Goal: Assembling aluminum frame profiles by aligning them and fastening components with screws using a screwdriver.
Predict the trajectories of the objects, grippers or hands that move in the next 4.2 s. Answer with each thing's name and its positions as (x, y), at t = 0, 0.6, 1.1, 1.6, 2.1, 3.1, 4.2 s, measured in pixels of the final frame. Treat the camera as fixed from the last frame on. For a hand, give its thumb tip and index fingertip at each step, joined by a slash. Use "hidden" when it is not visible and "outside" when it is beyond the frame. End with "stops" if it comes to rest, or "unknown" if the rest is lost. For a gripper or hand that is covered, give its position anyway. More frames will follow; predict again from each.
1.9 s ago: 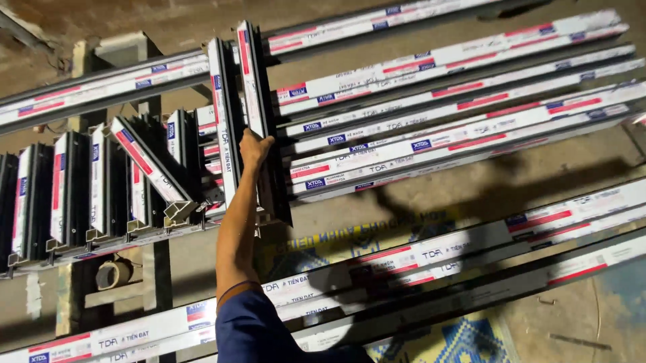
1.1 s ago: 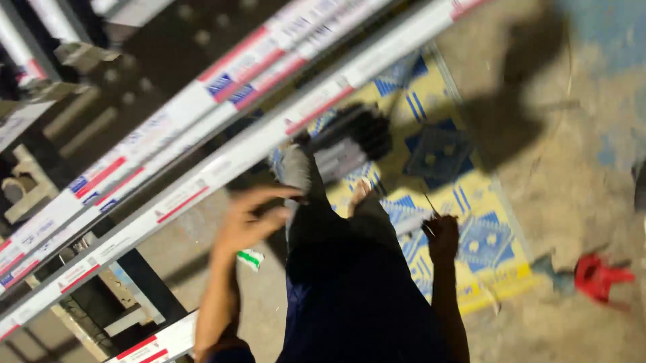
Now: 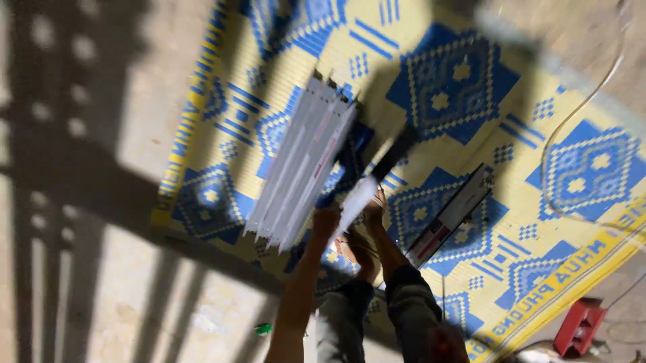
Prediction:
mitred aluminum profile with white XTDA film: (355, 205) hidden hidden hidden outside outside outside
right hand: (357, 195)/(360, 187) outside outside unknown

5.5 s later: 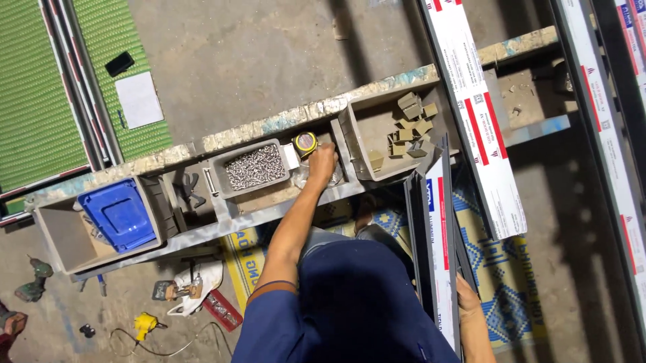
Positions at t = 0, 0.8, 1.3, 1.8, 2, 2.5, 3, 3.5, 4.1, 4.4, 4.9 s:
mitred aluminum profile with white XTDA film: (436, 257) (417, 226) (413, 233) (409, 239) (408, 241) (419, 227) (428, 237) (420, 229) (411, 239) (410, 237) (406, 235)
left hand: (335, 155)/(333, 152) (328, 156)/(316, 133) (321, 154)/(318, 149) (319, 156)/(316, 151) (319, 158)/(316, 153) (310, 155)/(316, 148) (317, 174)/(319, 178) (332, 162)/(335, 157) (324, 150)/(326, 146) (327, 159)/(323, 146) (329, 155)/(325, 147)
right hand: (442, 281)/(432, 268) (436, 240)/(423, 235) (432, 245)/(418, 232) (428, 249)/(413, 241) (426, 250)/(411, 239) (430, 259)/(414, 250) (431, 270)/(413, 263) (432, 240)/(413, 234) (412, 236)/(388, 233) (413, 241)/(392, 241) (411, 239)/(389, 240)

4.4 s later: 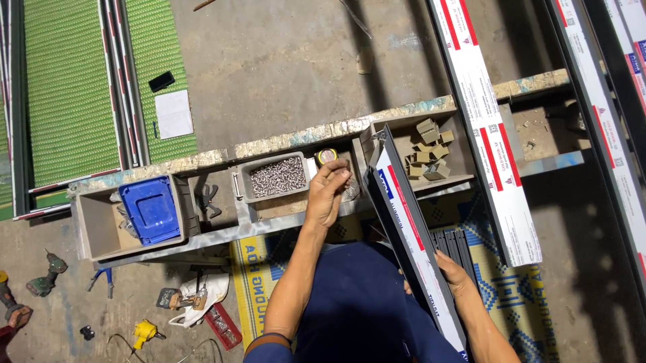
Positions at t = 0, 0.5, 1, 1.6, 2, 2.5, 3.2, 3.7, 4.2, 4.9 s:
mitred aluminum profile with white XTDA film: (421, 252) (417, 250) (418, 249) (468, 262) (475, 288) (461, 284) (472, 282) (475, 280) (513, 274) (557, 236)
metal corner connector: hidden hidden hidden hidden (422, 151) (467, 174) (472, 172) (464, 170) (478, 170) (532, 103)
left hand: (346, 171)/(344, 159) (348, 168)/(345, 161) (354, 170)/(357, 162) (400, 165)/(403, 157) (422, 161)/(424, 143) (465, 186)/(449, 169) (466, 185)/(456, 172) (458, 186)/(460, 165) (394, 154)/(395, 146) (419, 160)/(416, 147)
right hand: (424, 256)/(403, 255) (422, 253)/(400, 254) (425, 254)/(399, 267) (453, 281)/(432, 271) (485, 302)/(470, 287) (479, 284)/(475, 278) (498, 286)/(488, 279) (507, 289)/(494, 285) (510, 279)/(494, 280) (575, 226)/(535, 236)

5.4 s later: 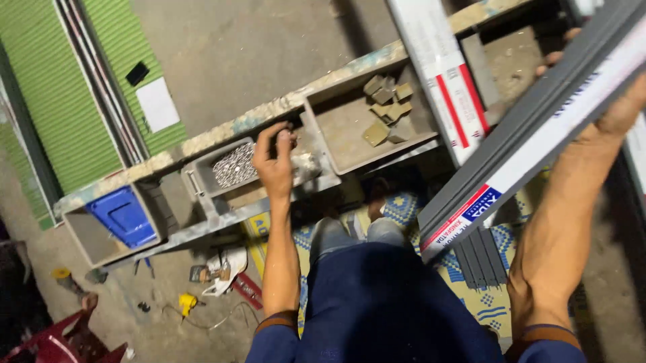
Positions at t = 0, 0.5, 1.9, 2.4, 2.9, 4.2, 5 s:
mitred aluminum profile with white XTDA film: (565, 116) (488, 183) (505, 207) (500, 208) (494, 214) (503, 243) (513, 240)
orange-handled screwdriver: hidden (526, 130) (552, 147) (544, 147) (537, 151) (558, 195) (565, 197)
left hand: (291, 133)/(292, 125) (297, 170)/(301, 172) (318, 219)/(314, 217) (309, 230)/(308, 224) (311, 226)/(306, 224) (295, 175)/(295, 172) (287, 173)/(292, 174)
right hand: (637, 52)/(574, 40) (544, 177)/(520, 143) (561, 189)/(550, 162) (553, 187)/(544, 160) (542, 193)/(536, 167) (548, 239)/(555, 204) (576, 240)/(574, 212)

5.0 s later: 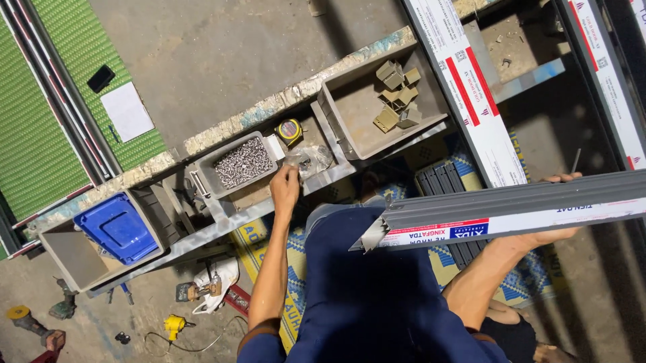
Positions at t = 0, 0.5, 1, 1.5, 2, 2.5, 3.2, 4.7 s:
mitred aluminum profile with white XTDA film: (530, 212) (520, 197) (523, 200) (531, 204) (584, 232) (621, 224) (592, 199) (598, 211)
orange-handled screwdriver: (575, 166) (569, 156) (565, 161) (579, 168) hidden hidden hidden (618, 150)
metal corner connector: (390, 74) (390, 74) (390, 74) (390, 74) (391, 74) (399, 120) (429, 235) (426, 280)
left hand: (296, 170)/(300, 170) (325, 208)/(323, 196) (336, 226)/(333, 228) (349, 224)/(346, 230) (388, 96)/(397, 83) (409, 143)/(402, 106) (411, 233)/(437, 232) (419, 286)/(437, 255)
right hand: (591, 205)/(585, 179) (587, 198)/(582, 169) (584, 201)/(579, 174) (597, 213)/(590, 180) (641, 254)/(629, 223) outside outside (645, 188)/(632, 159)

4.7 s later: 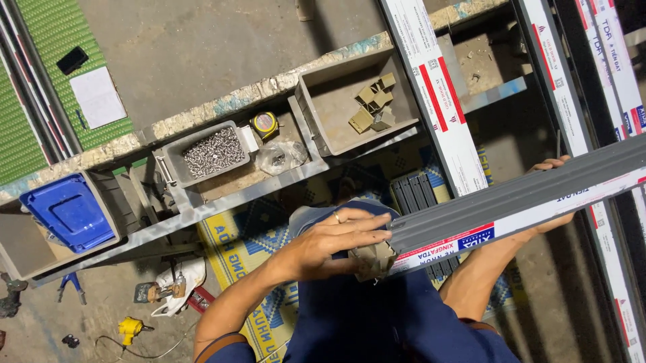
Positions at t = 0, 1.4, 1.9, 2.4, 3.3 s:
mitred aluminum profile with white XTDA film: (535, 199) (240, 114) (138, 164) (139, 170) (135, 179)
orange-handled screwdriver: (558, 149) hidden (165, 165) (229, 152) (253, 114)
metal corner connector: hidden outside (122, 28) (59, 73) (43, 77)
left hand: (365, 265)/(383, 232) (157, 290)/(123, 277) (172, 253)/(143, 245) (177, 232)/(148, 230) (219, 153)/(218, 154)
right hand: (579, 185)/(569, 158) (245, 107)/(211, 110) (156, 164)/(161, 168) (226, 156)/(221, 139) (256, 121)/(254, 117)

